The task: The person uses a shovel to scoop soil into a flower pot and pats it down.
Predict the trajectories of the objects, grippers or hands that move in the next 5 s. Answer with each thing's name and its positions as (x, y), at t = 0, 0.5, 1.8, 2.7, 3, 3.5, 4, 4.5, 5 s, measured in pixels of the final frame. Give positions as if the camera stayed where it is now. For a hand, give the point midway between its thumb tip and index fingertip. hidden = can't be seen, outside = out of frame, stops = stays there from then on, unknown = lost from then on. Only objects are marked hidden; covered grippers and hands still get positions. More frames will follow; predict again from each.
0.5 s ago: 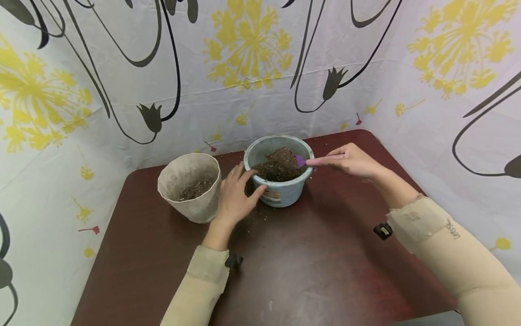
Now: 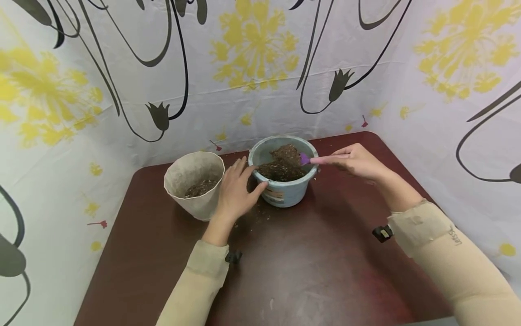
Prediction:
purple shovel with pink handle: (305, 159) (300, 153) (243, 158) (218, 160) (215, 163) (225, 157) (269, 150) (288, 156) (295, 165)
left hand: (266, 175) (246, 169) (191, 187) (189, 193) (189, 193) (200, 183) (226, 175) (265, 176) (270, 178)
right hand: (324, 160) (319, 152) (260, 156) (237, 167) (238, 166) (243, 159) (286, 153) (307, 160) (313, 165)

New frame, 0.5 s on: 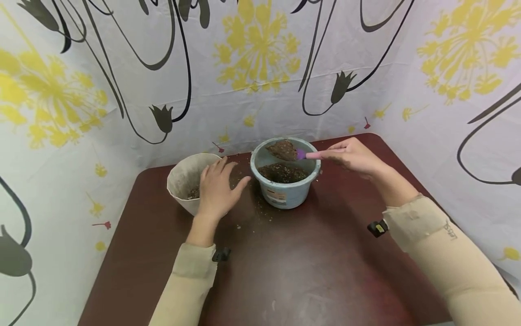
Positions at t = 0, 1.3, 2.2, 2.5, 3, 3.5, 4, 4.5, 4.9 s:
purple shovel with pink handle: (301, 155) (245, 160) (220, 162) (218, 164) (227, 158) (271, 152) (290, 158) (297, 167) (296, 157)
left hand: (248, 170) (194, 189) (191, 194) (192, 194) (202, 185) (228, 177) (267, 178) (272, 180) (273, 180)
right hand: (320, 154) (262, 158) (239, 169) (240, 168) (245, 161) (288, 155) (308, 162) (315, 167) (313, 155)

